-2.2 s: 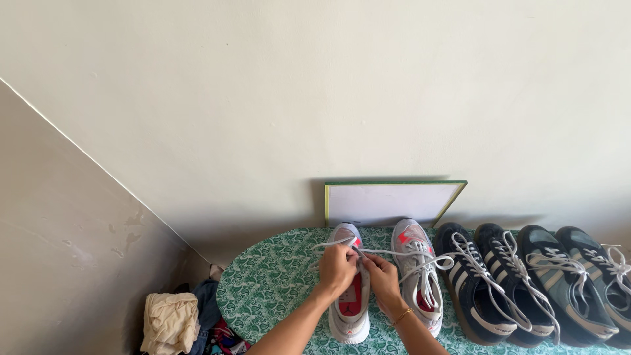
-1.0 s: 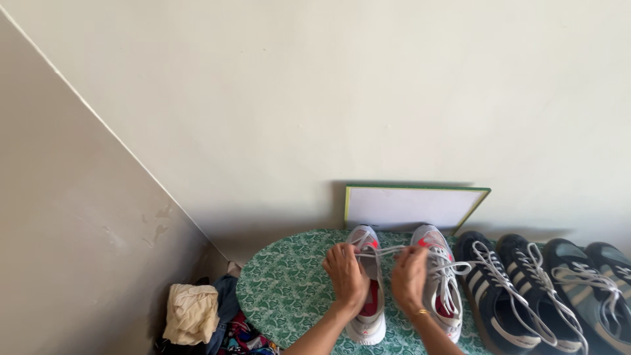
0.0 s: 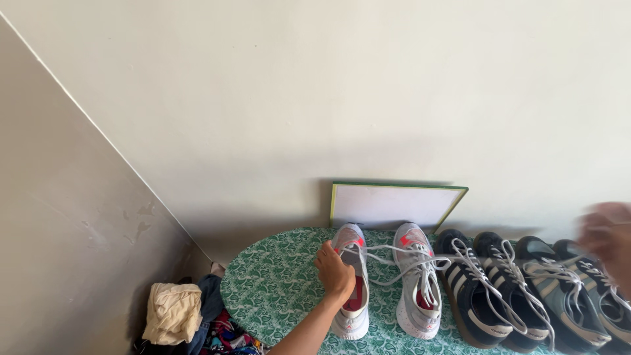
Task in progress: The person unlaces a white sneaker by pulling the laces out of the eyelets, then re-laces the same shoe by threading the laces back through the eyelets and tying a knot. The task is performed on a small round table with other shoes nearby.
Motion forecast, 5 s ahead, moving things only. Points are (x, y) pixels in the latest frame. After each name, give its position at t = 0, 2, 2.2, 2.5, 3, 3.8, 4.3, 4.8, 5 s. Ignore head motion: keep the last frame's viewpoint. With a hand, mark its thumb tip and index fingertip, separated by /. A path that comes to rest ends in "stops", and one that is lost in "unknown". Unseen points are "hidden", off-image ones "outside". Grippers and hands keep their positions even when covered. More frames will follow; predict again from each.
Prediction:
white shoelace: (385, 249) hidden (396, 239) (378, 250) (379, 251) (389, 253) (387, 251) (367, 254) (360, 253)
left hand: (342, 265)/(329, 243) (343, 254)/(337, 250) (342, 255)/(338, 252) (337, 256)/(338, 255) (334, 254)/(337, 248) (340, 256)/(343, 252) (337, 252)/(339, 248) (329, 246)/(328, 248) (308, 242)/(309, 238)

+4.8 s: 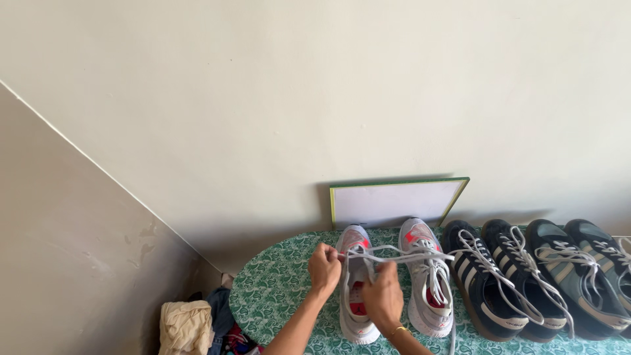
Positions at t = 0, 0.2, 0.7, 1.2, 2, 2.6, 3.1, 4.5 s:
white shoelace: (375, 255) (366, 255) (294, 254) (339, 261) (399, 247) (359, 255) (353, 255) (350, 253)
left hand: (334, 251)/(334, 252) (313, 248)/(313, 245) (94, 239)/(79, 246) (237, 234)/(241, 223) (352, 266)/(348, 262) (343, 268)/(344, 263) (344, 265)/(344, 262) (343, 255)/(345, 259)
right hand: (368, 276)/(380, 270) (374, 279)/(381, 270) (372, 283)/(380, 266) (408, 231)/(403, 235) outside/(605, 133) (361, 262)/(359, 260) (351, 261)/(353, 259) (349, 256)/(351, 248)

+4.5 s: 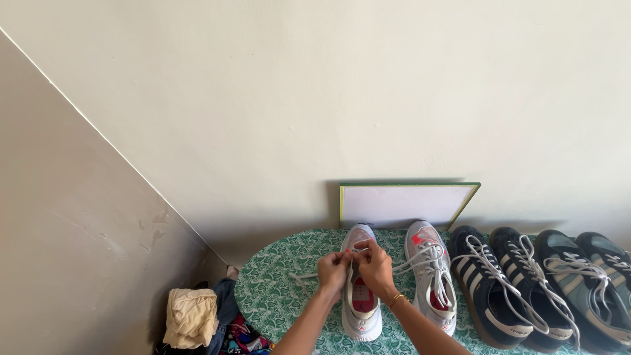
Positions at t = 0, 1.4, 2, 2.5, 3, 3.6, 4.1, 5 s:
white shoelace: (357, 251) (324, 268) (347, 256) (310, 248) (313, 261) (359, 251) (363, 250) (367, 252)
left hand: (349, 253)/(351, 258) (197, 281)/(200, 280) (331, 258)/(330, 259) (182, 229)/(191, 233) (205, 209)/(206, 211) (361, 258)/(362, 256) (369, 259)/(366, 259) (372, 254)/(367, 251)
right hand: (356, 254)/(358, 246) (377, 271)/(375, 253) (374, 269)/(385, 257) (373, 269)/(384, 259) (370, 266)/(374, 262) (379, 261)/(377, 258) (380, 261)/(376, 258) (377, 254)/(377, 255)

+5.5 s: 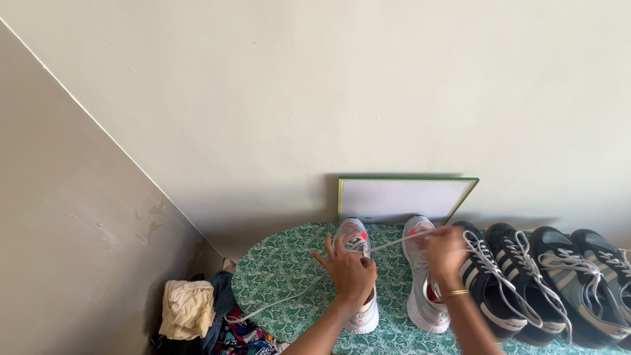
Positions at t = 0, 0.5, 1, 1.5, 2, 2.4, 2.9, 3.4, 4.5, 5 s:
white shoelace: (378, 248) (403, 251) (382, 256) (356, 250) (355, 250) (354, 250) (351, 251) (352, 249) (344, 256) (308, 262)
left hand: (367, 261)/(362, 267) (368, 262)/(360, 271) (364, 267)/(352, 257) (350, 263)/(348, 261) (344, 264)/(346, 263) (345, 265)/(345, 262) (344, 258)/(345, 259) (331, 256)/(332, 258) (268, 243)/(275, 247) (154, 274)/(155, 276)
right hand: (426, 238)/(439, 236) (630, 223)/outside (412, 234)/(410, 224) (361, 259)/(361, 255) (356, 263)/(357, 262) (354, 262)/(356, 261) (354, 261)/(355, 259) (364, 263)/(383, 250) (372, 276)/(377, 252) (369, 276)/(380, 250)

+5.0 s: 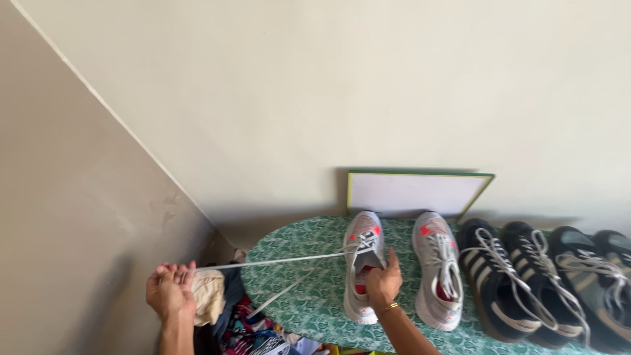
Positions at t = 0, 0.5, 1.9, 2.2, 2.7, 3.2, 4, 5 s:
white shoelace: (320, 256) (359, 245) (359, 247) (365, 229) (368, 229) (369, 231) (374, 247) (373, 245)
left hand: (171, 263)/(172, 266) (339, 246)/(341, 238) (334, 225)/(344, 222) (379, 252)/(380, 248) (378, 256)/(380, 258) (379, 255)/(379, 257) (374, 260)/(360, 227) (371, 249)/(362, 252)
right hand: (382, 273)/(393, 248) (380, 272)/(391, 256) (384, 262)/(387, 258) (391, 260)/(389, 258) stops

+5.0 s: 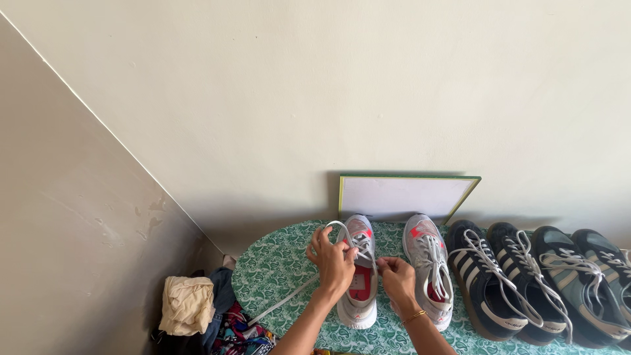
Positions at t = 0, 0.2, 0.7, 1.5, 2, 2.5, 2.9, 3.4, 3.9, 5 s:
white shoelace: (359, 248) (358, 249) (361, 253) (389, 256) (361, 250) (362, 251) (359, 251) (360, 251) (353, 247) (349, 244)
left hand: (357, 251)/(349, 255) (356, 258)/(350, 252) (344, 270)/(329, 232) (343, 270)/(333, 236) (346, 254)/(340, 261) (336, 253)/(333, 263) (239, 198)/(241, 214) (352, 271)/(343, 262) (342, 266)/(342, 263) (340, 265)/(342, 259)
right hand: (380, 260)/(378, 260) (383, 261)/(382, 258) (413, 262)/(422, 242) (596, 242)/(620, 228) (380, 257)/(372, 244) (415, 250)/(426, 261) (536, 198)/(555, 208) (390, 221)/(397, 227) (356, 264)/(357, 261) (356, 262)/(356, 264)

